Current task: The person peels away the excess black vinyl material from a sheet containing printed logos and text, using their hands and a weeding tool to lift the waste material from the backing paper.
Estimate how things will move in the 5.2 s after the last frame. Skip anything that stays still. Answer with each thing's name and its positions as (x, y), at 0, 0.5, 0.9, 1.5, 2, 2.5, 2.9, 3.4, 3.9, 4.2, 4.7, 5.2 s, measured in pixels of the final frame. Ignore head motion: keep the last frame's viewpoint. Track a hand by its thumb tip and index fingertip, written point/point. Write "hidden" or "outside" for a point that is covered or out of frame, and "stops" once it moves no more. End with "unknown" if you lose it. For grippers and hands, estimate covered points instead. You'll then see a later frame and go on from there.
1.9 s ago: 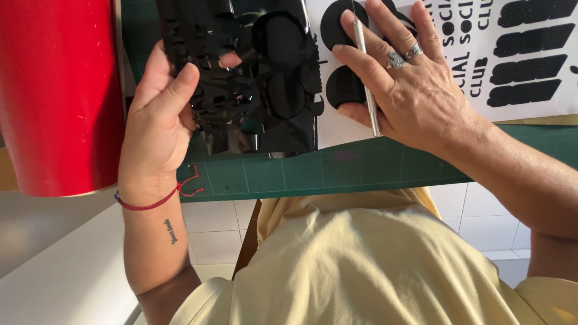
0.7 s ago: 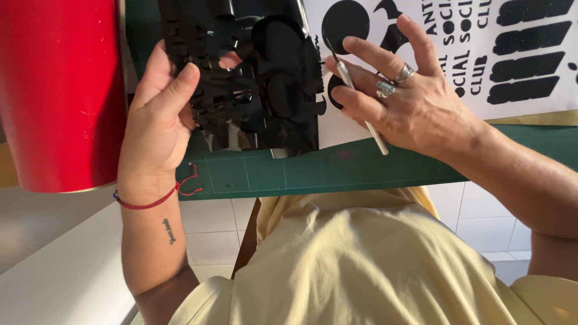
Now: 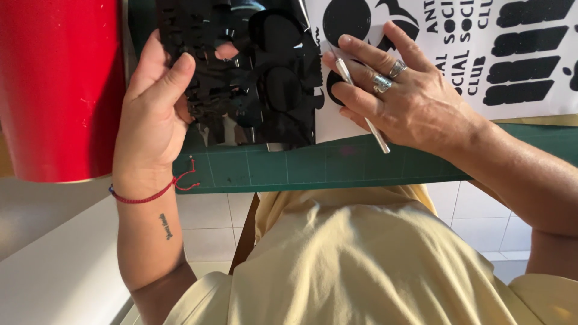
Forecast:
glossy black vinyl sheet: (238, 72) (237, 73) (235, 73) (234, 74) (232, 74) (232, 74) stops
left hand: (189, 55)/(201, 21) (183, 58)/(193, 21) (181, 57)/(189, 24) (178, 58)/(184, 20) (175, 58)/(181, 23) (175, 60)/(180, 26) (174, 65)/(179, 27) (175, 69)/(176, 30) stops
right hand: (337, 99)/(340, 84) (337, 98)/(344, 89) (340, 92)/(341, 86) (336, 92)/(339, 89) (338, 92)/(339, 89) (341, 91)/(334, 83) (339, 90)/(334, 85) (337, 90)/(337, 87) (339, 90)/(333, 85) (338, 90)/(334, 85) (340, 96)/(332, 93) (343, 97)/(334, 92)

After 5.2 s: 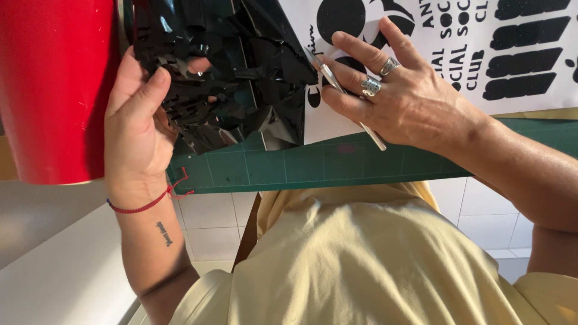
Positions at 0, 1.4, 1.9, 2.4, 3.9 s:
glossy black vinyl sheet: (222, 76) (219, 76) (230, 75) (226, 84) (186, 80)
left hand: (165, 70)/(166, 33) (159, 66)/(165, 34) (159, 69)/(170, 40) (178, 83)/(166, 41) (98, 67)/(93, 29)

